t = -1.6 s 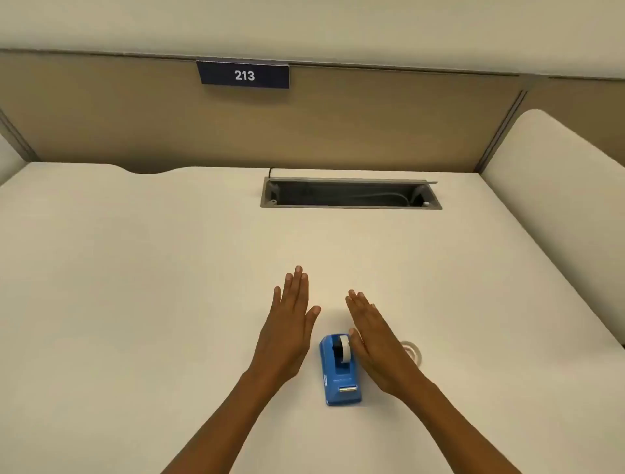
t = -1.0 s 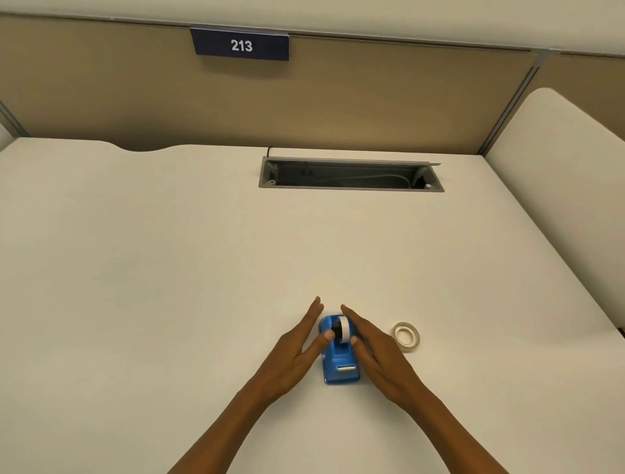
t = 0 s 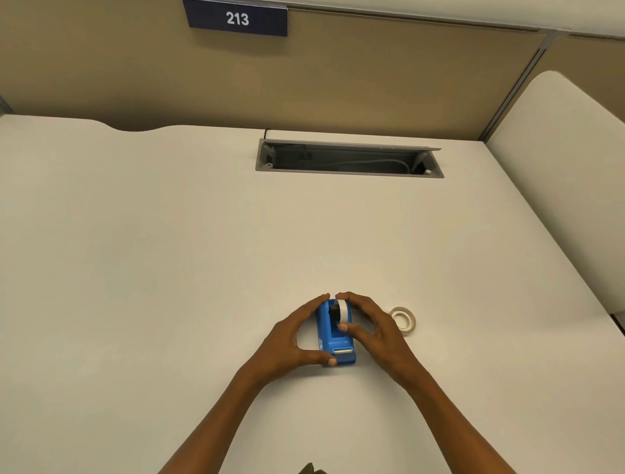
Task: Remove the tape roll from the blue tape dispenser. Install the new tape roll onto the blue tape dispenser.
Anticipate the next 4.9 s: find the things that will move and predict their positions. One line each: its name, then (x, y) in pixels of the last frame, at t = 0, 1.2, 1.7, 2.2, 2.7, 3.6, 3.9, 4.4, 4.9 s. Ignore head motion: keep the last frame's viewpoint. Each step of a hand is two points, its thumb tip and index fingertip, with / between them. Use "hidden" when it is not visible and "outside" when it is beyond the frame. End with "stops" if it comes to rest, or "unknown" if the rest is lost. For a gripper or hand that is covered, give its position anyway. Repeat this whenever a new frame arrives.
small white tape roll: (343, 312) (341, 297) (336, 291) (333, 259) (324, 260) stops
larger clear tape roll: (401, 321) (401, 321) (401, 321) (401, 321) (401, 321) (389, 319) (360, 312) (348, 308) (351, 304)
black tape spindle: (335, 313) (332, 296) (327, 294) (317, 290) (311, 291) (320, 300) (336, 306) (341, 306) (342, 308)
left hand: (338, 359)/(329, 294) (332, 300)/(332, 284) (324, 295)/(327, 285) (313, 291)/(312, 280) (308, 293)/(306, 282) (320, 306)/(318, 292) (337, 311)/(336, 295) stops
right hand: (340, 324)/(338, 297) (344, 296)/(331, 285) (335, 304)/(335, 275) (328, 270)/(336, 247) (324, 270)/(329, 248) (386, 333)/(379, 307) (358, 315)/(354, 292) (350, 314)/(344, 285) (356, 313)/(350, 283)

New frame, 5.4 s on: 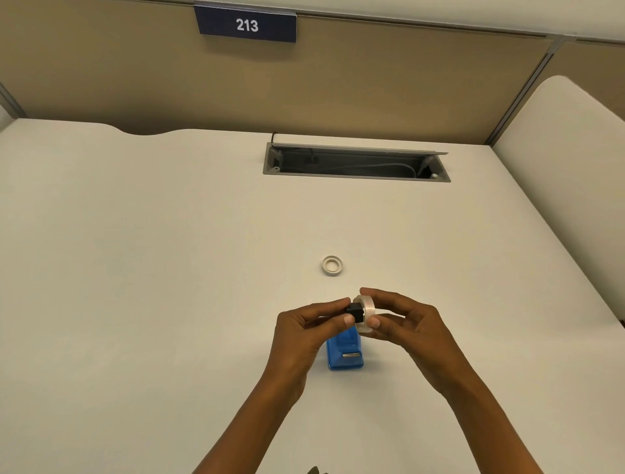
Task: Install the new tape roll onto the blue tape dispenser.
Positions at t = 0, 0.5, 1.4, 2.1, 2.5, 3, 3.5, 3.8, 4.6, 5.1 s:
larger clear tape roll: (365, 313) (356, 326) (350, 313) (347, 313) (347, 314) stops
black tape spindle: (356, 313) (349, 323) (343, 314) (340, 315) stops
left hand: (351, 317)/(349, 297) (351, 329)/(352, 310) (354, 358)/(337, 300) (353, 356)/(335, 303) (348, 336)/(336, 289) (351, 334)/(349, 303) (349, 329)/(343, 296) (347, 327)/(345, 300) stops
right hand: (369, 324)/(361, 293) (355, 339)/(352, 304) (346, 325)/(349, 295) (343, 323)/(344, 295) (343, 323)/(346, 297) (366, 317)/(347, 311) (355, 320)/(342, 301) (362, 309)/(344, 299) (345, 324)/(343, 303) (344, 314)/(341, 302)

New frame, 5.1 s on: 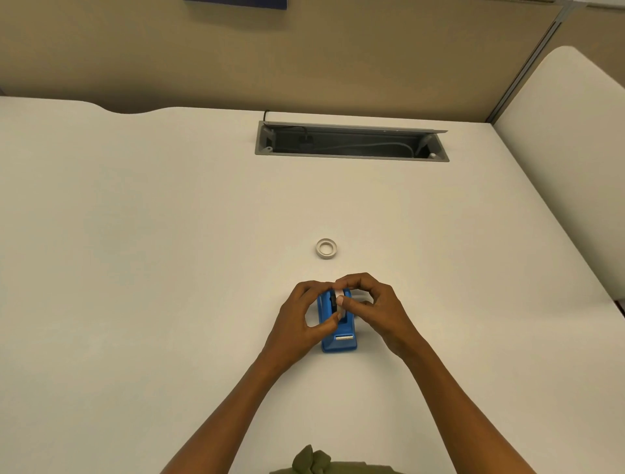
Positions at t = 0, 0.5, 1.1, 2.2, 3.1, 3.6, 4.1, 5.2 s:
left hand: (339, 312)/(336, 284) (339, 310)/(336, 285) (339, 309)/(336, 284) (339, 310)/(334, 284) (340, 312)/(336, 285) (340, 312)/(334, 284) (343, 314)/(335, 283) (343, 354)/(331, 283)
right hand: (338, 297)/(335, 285) (344, 294)/(337, 285) (340, 295)/(337, 284) (339, 287)/(337, 284) (339, 294)/(335, 287) (337, 297)/(337, 291) (338, 289)/(338, 289) (348, 321)/(349, 317)

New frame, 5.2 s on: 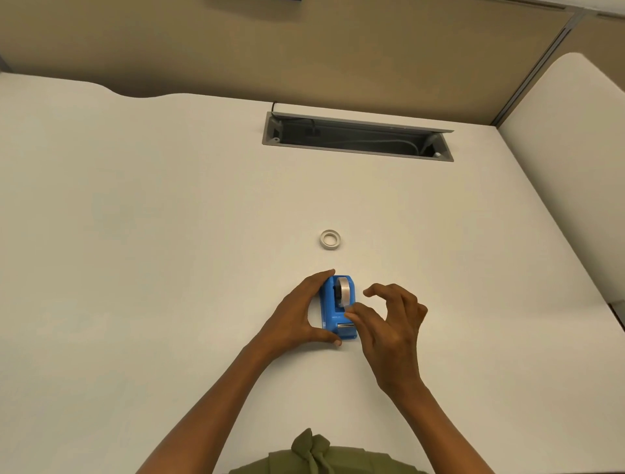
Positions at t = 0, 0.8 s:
right hand: (351, 308)/(352, 305) (346, 334)/(351, 325)

